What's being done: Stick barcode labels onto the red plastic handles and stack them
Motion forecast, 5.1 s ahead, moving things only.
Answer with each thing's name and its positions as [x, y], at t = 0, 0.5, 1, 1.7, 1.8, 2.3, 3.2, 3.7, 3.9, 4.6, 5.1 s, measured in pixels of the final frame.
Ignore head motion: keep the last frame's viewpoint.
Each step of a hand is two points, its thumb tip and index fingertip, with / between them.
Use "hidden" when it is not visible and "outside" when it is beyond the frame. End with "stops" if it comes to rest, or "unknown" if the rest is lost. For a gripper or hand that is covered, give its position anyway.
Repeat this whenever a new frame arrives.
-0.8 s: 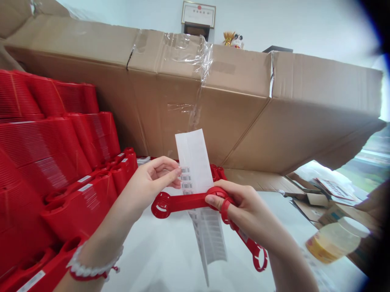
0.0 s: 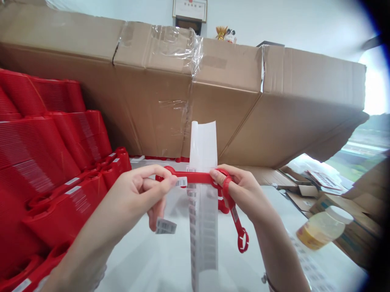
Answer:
bunch of red plastic handles: [213, 180] [213, 183] [211, 185] [210, 186] [210, 186] [210, 180] [211, 181] [214, 182] [215, 182] [222, 176] [220, 181]
curled white barcode label sheet: [204, 203] [201, 206] [199, 208] [198, 206] [196, 205] [195, 200] [197, 201] [198, 194] [202, 194] [211, 187] [210, 203]
small barcode label: [181, 182] [188, 184] [186, 183] [186, 184] [186, 182] [187, 176] [188, 178] [192, 180] [194, 181] hidden hidden
small barcode label: hidden hidden hidden hidden hidden [100, 136] hidden hidden hidden hidden [168, 166]
small barcode label: [166, 227] [175, 224] [174, 222] [176, 219] [175, 213] [83, 131] [137, 135] [176, 162] [179, 164] [182, 163] [168, 189]
left hand: [177, 176]/[173, 190] [189, 179]/[185, 192] [185, 177]/[182, 189] [187, 176]/[180, 190] [186, 175]/[176, 189] [151, 173]/[112, 164] [174, 168]/[145, 145] [154, 184]/[161, 171] [157, 169]/[165, 174] [175, 167]/[183, 178] [165, 167]/[159, 154]
right hand: [210, 170]/[210, 184] [206, 172]/[207, 187] [204, 173]/[203, 189] [204, 175]/[202, 189] [204, 174]/[204, 191] [208, 168]/[211, 188] [210, 168]/[211, 190] [211, 181]/[211, 187] [214, 182]/[215, 187] [226, 173]/[222, 179] [228, 179]/[226, 188]

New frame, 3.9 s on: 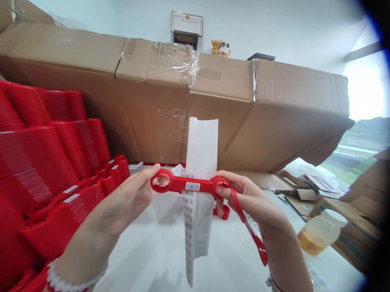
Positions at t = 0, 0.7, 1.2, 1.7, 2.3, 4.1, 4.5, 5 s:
bunch of red plastic handles: [212, 187] [219, 182] [218, 186] [216, 198] [215, 200] [215, 181] [217, 184] [213, 189]
curled white barcode label sheet: [200, 200] [209, 193] [208, 209] [203, 213] [201, 211] [197, 208] [200, 205] [195, 200]
small barcode label: hidden hidden [168, 173] [190, 199] [190, 199] [201, 185] hidden hidden
small barcode label: [177, 170] [181, 170] [168, 196] [178, 238] [176, 232] hidden [165, 164] [175, 222]
left hand: [157, 176]/[164, 180] [174, 173]/[182, 185] [164, 174]/[159, 162] [190, 189]/[176, 180] [190, 188]/[174, 178] unknown
right hand: [211, 188]/[213, 193] [223, 179]/[219, 184] [225, 185]/[223, 193] [220, 192]/[218, 204] [220, 194]/[221, 210] [212, 175]/[212, 183] [218, 180]/[219, 188] [213, 184]/[213, 194]

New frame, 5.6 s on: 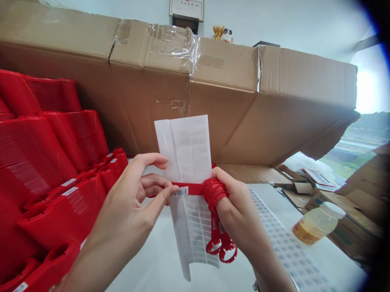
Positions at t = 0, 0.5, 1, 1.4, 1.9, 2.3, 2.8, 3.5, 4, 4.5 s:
bunch of red plastic handles: [210, 191] [209, 192] [208, 193] [208, 194] [201, 189] [206, 188] [212, 181] [209, 184] [207, 184] [216, 181]
curled white barcode label sheet: [189, 198] [189, 200] [189, 203] [190, 206] [183, 204] [188, 205] [195, 201] [188, 197] [188, 193] [194, 192]
small barcode label: [182, 191] [180, 192] [180, 192] [180, 192] [173, 190] [180, 192] [187, 181] [183, 179] [182, 180] [193, 186]
left hand: [177, 183]/[166, 164] [175, 181]/[166, 164] [175, 181]/[166, 163] [172, 180]/[169, 166] [168, 179]/[161, 172] [158, 175]/[156, 179] [129, 160]/[126, 166] [178, 169]/[164, 164] [177, 168]/[164, 169] [156, 172]/[151, 178]
right hand: [209, 183]/[206, 195] [209, 186]/[206, 197] [207, 184]/[204, 197] [206, 185]/[204, 198] [198, 180]/[200, 192] [202, 179]/[197, 187] [209, 173]/[207, 183] [207, 179]/[204, 188] [206, 178]/[204, 187] [213, 174]/[206, 177]

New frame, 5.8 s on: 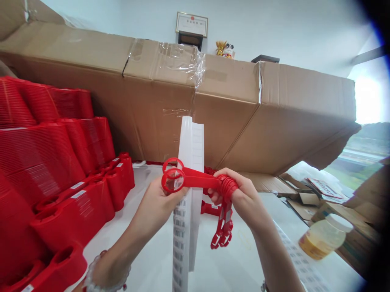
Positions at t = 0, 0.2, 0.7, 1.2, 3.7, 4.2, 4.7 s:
bunch of red plastic handles: [219, 185] [231, 180] [218, 194] [209, 206] [231, 175] [216, 177] [229, 171]
curled white barcode label sheet: [188, 201] [193, 205] [196, 183] [186, 200] [218, 158] [205, 155] [214, 172]
left hand: [193, 180]/[193, 183] [185, 169]/[191, 169] [200, 192]/[189, 189] [187, 169]/[184, 169] unknown
right hand: [217, 183]/[214, 186] [228, 183]/[229, 186] [211, 195]/[211, 195] [217, 206]/[211, 208] [225, 167]/[226, 170] [211, 173]/[210, 172] [222, 161]/[222, 168]

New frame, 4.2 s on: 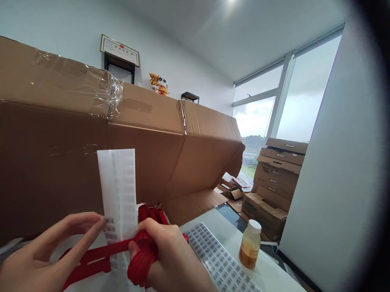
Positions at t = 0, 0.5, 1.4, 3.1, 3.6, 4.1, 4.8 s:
bunch of red plastic handles: [139, 255] [157, 237] [162, 240] [146, 243] [147, 249] [167, 228] [165, 232]
curled white barcode label sheet: [121, 221] [135, 249] [136, 256] [138, 209] [135, 211] [144, 239] [137, 248]
small barcode label: hidden [96, 234] [126, 248] [125, 232] [114, 240] [136, 228] [133, 231]
small barcode label: hidden [89, 272] outside hidden hidden [117, 207] [101, 219]
right hand: [129, 253]/[130, 249] [146, 225]/[148, 233] [145, 230]/[150, 241] [134, 233]/[144, 232] [132, 236]/[142, 238] [155, 217]/[154, 220] [153, 220]/[148, 224]

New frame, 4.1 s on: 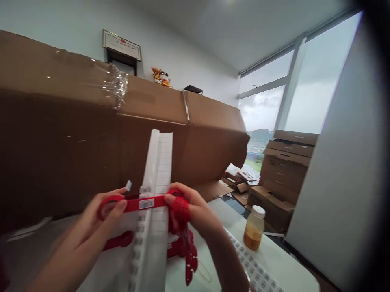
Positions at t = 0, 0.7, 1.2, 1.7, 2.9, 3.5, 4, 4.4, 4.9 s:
bunch of red plastic handles: [174, 205] [173, 208] [170, 215] [172, 211] [176, 209] [169, 219] [170, 219] [170, 218] [166, 220]
curled white barcode label sheet: [154, 213] [148, 220] [141, 222] [143, 226] [157, 227] [147, 232] [146, 232] [146, 229] [137, 220]
small barcode label: [146, 204] [144, 206] [136, 212] [141, 213] [172, 242] [161, 260] [161, 261] [158, 262] [152, 264]
small barcode label: [129, 186] [116, 195] [112, 203] hidden [113, 215] [138, 224] [138, 223] [142, 218] [132, 224]
left hand: [128, 201]/[125, 196] [127, 201]/[116, 206] [126, 202]/[108, 211] [90, 206]/[98, 225] [109, 209]/[101, 209] [138, 218]/[134, 225] [136, 217]/[132, 224] [133, 208]/[108, 199] [148, 216]/[106, 196]
right hand: [163, 194]/[162, 199] [161, 197]/[157, 202] [155, 203]/[151, 209] [164, 204]/[159, 211] [172, 207]/[162, 208] [164, 212]/[154, 223] [164, 212]/[153, 223] [163, 211]/[155, 221] [159, 213]/[149, 221]

